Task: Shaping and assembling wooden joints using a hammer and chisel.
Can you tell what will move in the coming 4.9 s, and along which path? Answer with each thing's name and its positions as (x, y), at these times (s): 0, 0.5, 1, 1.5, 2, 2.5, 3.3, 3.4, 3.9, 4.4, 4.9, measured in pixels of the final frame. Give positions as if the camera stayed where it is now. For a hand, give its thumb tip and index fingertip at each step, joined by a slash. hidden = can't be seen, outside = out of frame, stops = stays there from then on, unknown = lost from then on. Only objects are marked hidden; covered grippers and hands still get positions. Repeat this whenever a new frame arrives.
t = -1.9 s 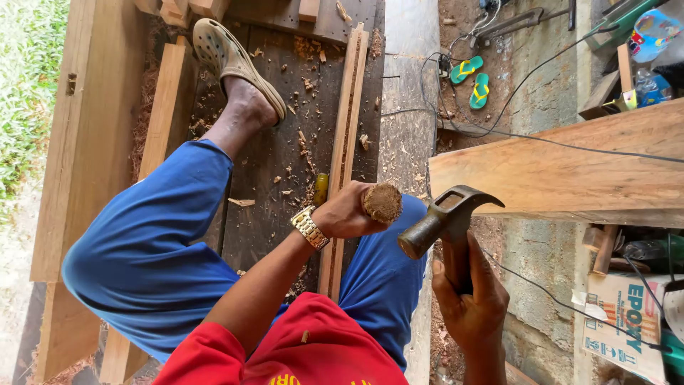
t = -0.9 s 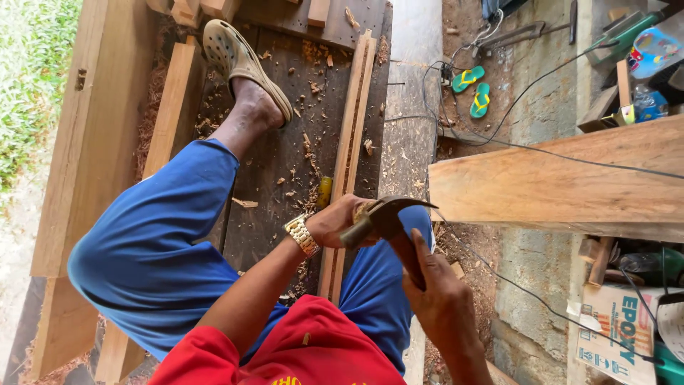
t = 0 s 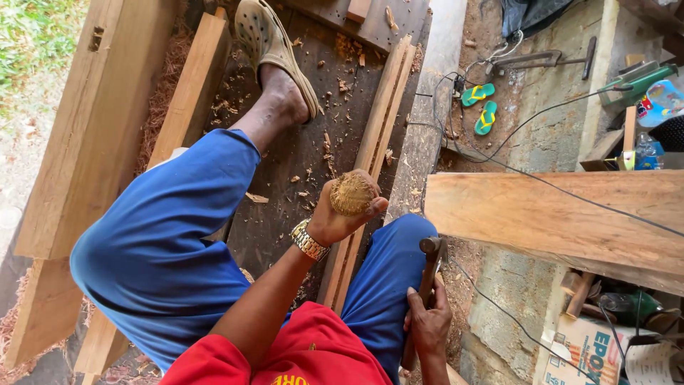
claw hammer: (425, 283) (424, 283) (423, 281) (423, 280) (455, 234) (435, 226) (402, 220) (429, 225) (451, 239) (450, 242) (405, 221)
wooden-handled chisel: (353, 194) (347, 196) (357, 192) (359, 192) (363, 195) (370, 193) (371, 183) (371, 182) (365, 167) (360, 181) (357, 186)
left hand: (386, 204)/(378, 198) (377, 202)/(369, 196) (387, 204)/(378, 198) (389, 203)/(378, 196) (392, 205)/(381, 198) (389, 211)/(383, 195) (394, 209)/(391, 193) (387, 191)/(381, 189) (390, 181)/(381, 176) (387, 194)/(377, 187) (385, 212)/(381, 188)
right hand: (410, 289)/(423, 272) (408, 291)/(421, 275) (406, 288)/(420, 273) (406, 289)/(421, 273) (444, 265)/(481, 223) (431, 255)/(465, 210) (415, 263)/(430, 210) (426, 260)/(457, 216) (442, 274)/(475, 234) (443, 274)/(474, 235) (412, 259)/(432, 211)

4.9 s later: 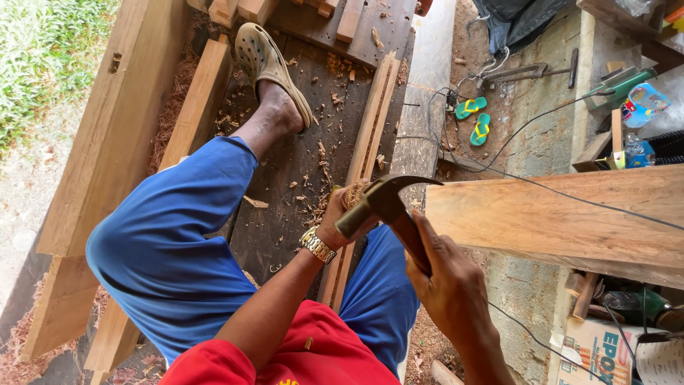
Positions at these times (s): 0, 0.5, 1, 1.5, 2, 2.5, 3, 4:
claw hammer: (400, 222) (395, 219) (402, 224) (428, 238) (428, 241) (422, 235) (407, 237) (400, 255)
wooden-handled chisel: (357, 196) (359, 193) (361, 190) (364, 188) (362, 194) (361, 209) (357, 213) (364, 234)
left hand: (383, 220)/(379, 197) (387, 219)/(387, 196) (389, 223)/(388, 198) (387, 199)/(380, 192) (387, 205)/(377, 200) (384, 228)/(382, 213) (386, 232)/(381, 212) (382, 249)/(376, 231)
right hand: (408, 259)/(424, 212) (408, 266)/(419, 213) (411, 266)/(423, 218) (427, 275)/(449, 231) (425, 275)/(447, 233) (419, 272)/(443, 228) (414, 276)/(434, 227) (402, 289)/(419, 245)

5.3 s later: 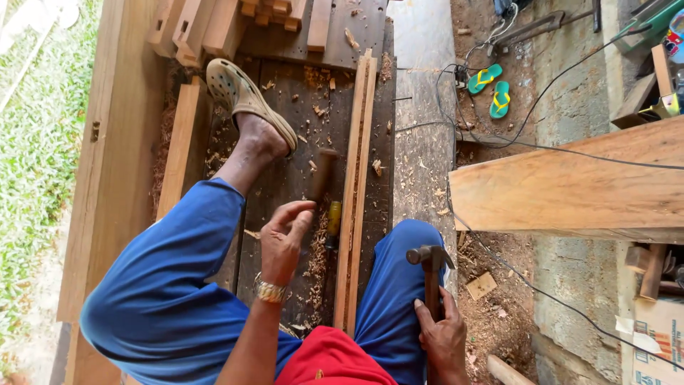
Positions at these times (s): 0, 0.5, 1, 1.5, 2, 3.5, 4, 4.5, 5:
claw hammer: (431, 287) (438, 285) (433, 286) (438, 284) (447, 285) (396, 114) (392, 131) (394, 114) (363, 135)
wooden-handled chisel: (322, 180) (307, 182) stops
yellow-handled narrow chisel: (333, 221) (333, 221) (333, 221) (333, 218) (332, 158) (371, 138) (373, 140) (370, 140) (330, 185)
left hand: (308, 215)/(312, 205) (318, 227)/(320, 214) (314, 214)/(313, 198) (331, 234)/(320, 210) (354, 157)/(347, 155) (388, 142)/(381, 138) (391, 147)/(384, 148) (387, 141)/(378, 145) (358, 190)/(345, 195)
right hand: (417, 301)/(434, 288) (423, 300)/(446, 285) (421, 302)/(436, 289) (424, 301)/(442, 285) (433, 295)/(442, 281) (398, 142)/(390, 103) (409, 151)/(396, 128) (412, 136)/(408, 123) (370, 162)/(368, 129)

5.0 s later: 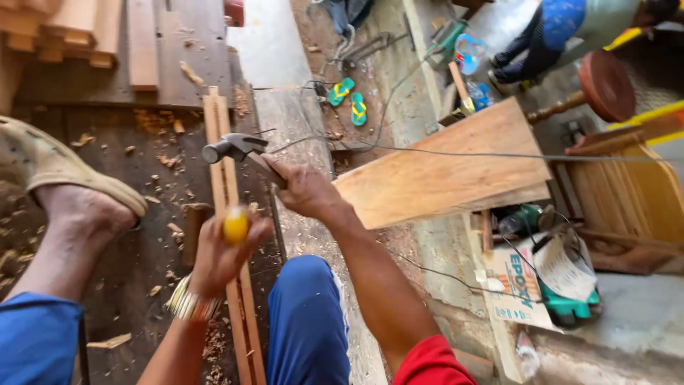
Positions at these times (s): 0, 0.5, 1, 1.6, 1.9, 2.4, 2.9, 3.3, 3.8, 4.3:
claw hammer: (260, 163) (321, 232) (343, 344) (372, 325) (383, 328) (395, 293) (337, 160) (270, 161) (259, 147) (245, 164)
yellow-handled narrow chisel: (235, 228) (195, 270) (203, 302) (176, 296) (192, 247) (257, 196) (267, 182) (243, 188) (227, 189) (221, 189)
left hand: (268, 225)/(256, 233) (235, 266)/(226, 278) (230, 294)/(224, 299) (207, 279)/(204, 284) (222, 235)/(220, 237) (282, 194)/(275, 198) (289, 186)/(278, 188) (262, 195)/(253, 201) (249, 194)/(240, 204) (242, 190)/(231, 199)
right hand: (275, 189)/(264, 155) (314, 252)/(325, 244) (333, 357)/(328, 362) (366, 337)/(359, 344) (372, 342)/(372, 343) (381, 307)/(389, 290) (331, 187)/(336, 145) (292, 191)/(281, 152) (271, 177)/(265, 142) (277, 175)/(245, 147)

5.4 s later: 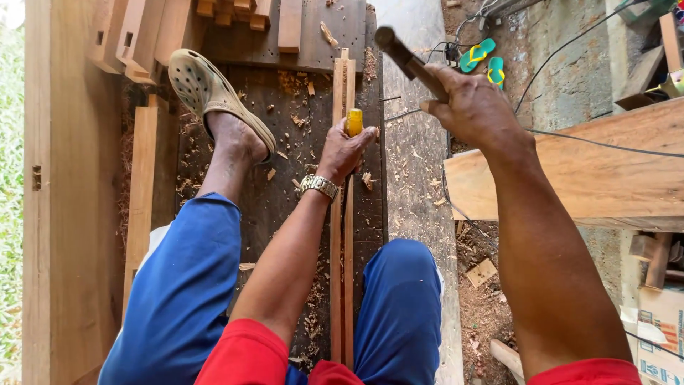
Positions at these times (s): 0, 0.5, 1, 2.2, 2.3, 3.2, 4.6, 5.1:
claw hammer: (422, 73) (417, 77) (407, 104) (383, 110) (401, 94) (445, 293) (392, 265) (392, 263)
yellow-handled narrow chisel: (354, 124) (361, 135) (342, 143) (353, 137) (355, 146) (309, 139) (284, 165) (313, 174)
left hand: (375, 130)/(365, 133) (378, 138)/(370, 139) (366, 141)/(360, 148) (369, 144)/(363, 149) (371, 147)/(365, 153) (353, 141)/(350, 146) (314, 154)/(305, 160) (344, 178)/(332, 181)
right hand: (422, 109)/(422, 74) (412, 112)/(414, 74) (411, 137)/(413, 97) (417, 141)/(404, 141) (405, 128)/(399, 98) (421, 307)/(432, 288) (377, 280)/(389, 257) (379, 278)/(390, 256)

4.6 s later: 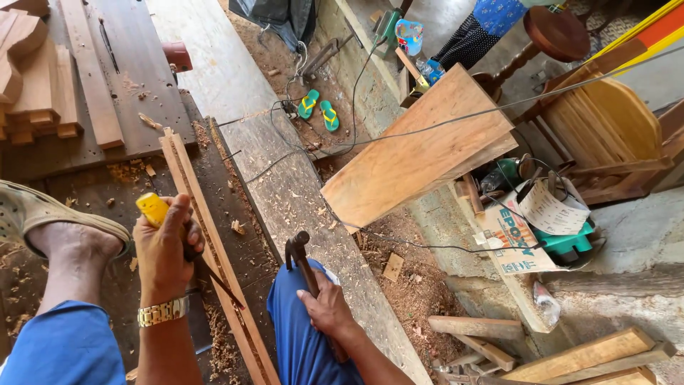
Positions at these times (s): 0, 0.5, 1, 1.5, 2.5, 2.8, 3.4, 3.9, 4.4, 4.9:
claw hammer: (308, 274) (308, 272) (307, 272) (311, 274) (342, 266) (336, 256) (270, 209) (226, 175) (228, 158) (219, 154)
yellow-handled narrow chisel: (158, 214) (189, 214) (195, 216) (180, 214) (216, 182) (228, 188) (195, 209) (192, 213) (194, 216) (196, 219)
left hand: (180, 197)/(177, 205) (216, 208)/(211, 216) (218, 209)/(218, 215) (206, 206)/(202, 214) (236, 174)/(233, 182) (249, 181)/(244, 187) (217, 205)/(213, 211) (214, 209)/(205, 217) (216, 211)/(210, 221) (217, 213)/(211, 225)
right hand: (298, 290)/(305, 269) (300, 289)/(306, 269) (299, 289)/(310, 270) (302, 290)/(312, 272) (328, 284)/(332, 265) (324, 273)/(328, 257) (268, 232)/(271, 202) (249, 195)/(234, 173) (251, 181)/(236, 166) (241, 182)/(231, 156)

